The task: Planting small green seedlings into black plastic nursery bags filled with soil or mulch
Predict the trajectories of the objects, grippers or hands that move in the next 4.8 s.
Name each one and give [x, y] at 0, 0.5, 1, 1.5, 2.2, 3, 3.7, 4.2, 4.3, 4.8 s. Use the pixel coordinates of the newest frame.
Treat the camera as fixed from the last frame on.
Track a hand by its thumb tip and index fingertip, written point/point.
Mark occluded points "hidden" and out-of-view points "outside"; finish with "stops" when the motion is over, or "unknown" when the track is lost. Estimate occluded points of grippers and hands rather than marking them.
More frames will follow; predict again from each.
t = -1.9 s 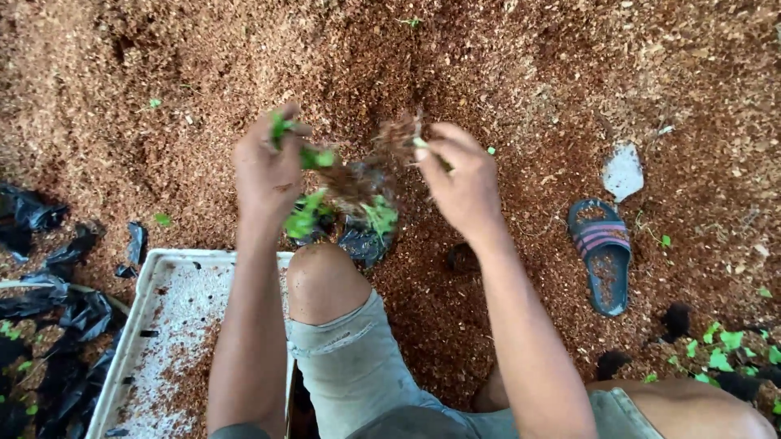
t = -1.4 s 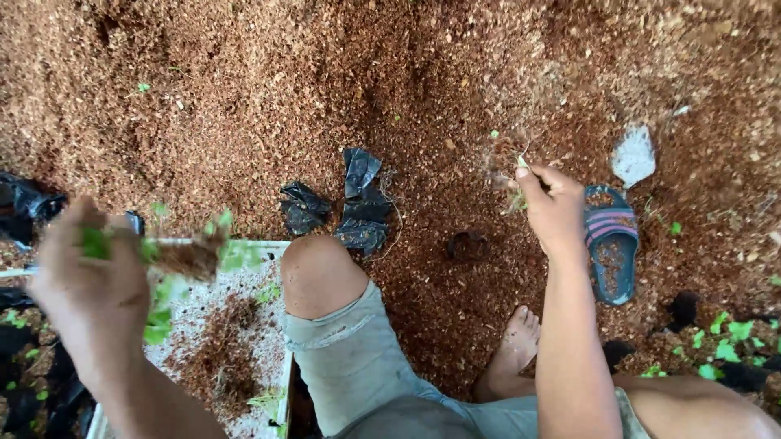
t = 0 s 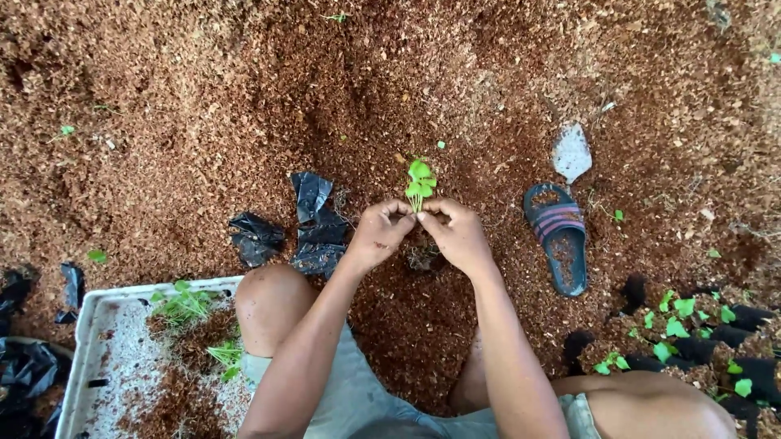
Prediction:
green broad-leaved seedling: [417, 189] [375, 177] [345, 166] [389, 177] [385, 178] [389, 217] [406, 224] [408, 229] stops
thin seedling with long roots: hidden [426, 195] [403, 220] [420, 225] [443, 231] stops
small thin green seedling: hidden [465, 187] [543, 179] [429, 232] [504, 267] stops
left hand: [413, 219]/[415, 217] [394, 202]/[397, 205] [361, 188]/[361, 196] [395, 205]/[396, 206] [392, 207]/[388, 212] [401, 229]/[401, 223] [415, 235]/[413, 230] [415, 238]/[416, 231] [418, 239]/[418, 233] [423, 239]/[422, 234]
right hand: [424, 218]/[424, 212] [445, 206]/[439, 201] [527, 189]/[522, 183] [412, 227]/[413, 215] [504, 247]/[505, 249] [444, 255]/[448, 255] [429, 273]/[422, 260] [432, 259]/[434, 248] [444, 251]/[446, 245] [438, 264]/[448, 263]

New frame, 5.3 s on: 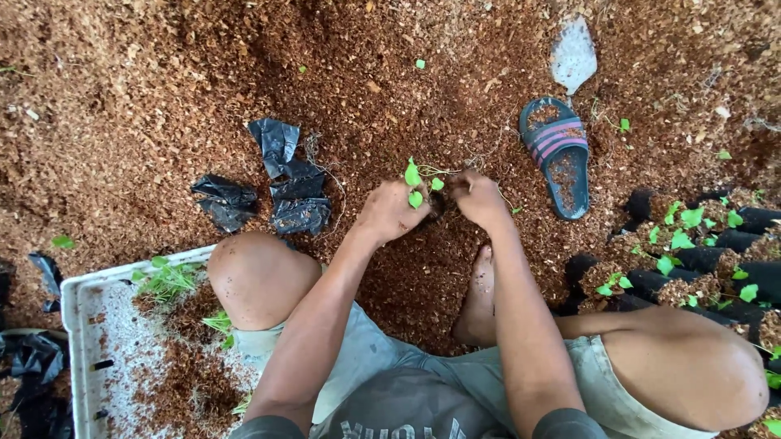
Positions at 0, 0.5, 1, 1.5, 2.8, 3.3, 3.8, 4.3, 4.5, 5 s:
green broad-leaved seedling: [419, 185] [410, 178] [428, 199] [423, 203] [451, 216] [447, 218] [440, 210] [432, 202] [429, 199] [417, 193]
small open black nursery bag: [433, 206] [437, 206] [439, 213] [432, 219] [441, 220] [422, 205] [405, 212] [415, 210] [439, 208] [433, 214]
left hand: [422, 204]/[417, 208] [422, 204]/[423, 205] [424, 210]/[414, 213] [420, 220]/[412, 222] [439, 213]/[436, 209] [431, 224]/[431, 217] [424, 230]/[422, 234] [427, 223]/[426, 237] [425, 217]/[419, 204] [426, 208]/[416, 208]
right hand: [453, 196]/[448, 187] [457, 199]/[448, 201] [457, 244]/[461, 242] [456, 243]/[453, 234] [470, 254]/[467, 249] [434, 263]/[436, 253] [433, 203]/[427, 201] [420, 191]/[417, 202] [454, 191]/[451, 197] [433, 272]/[436, 267]

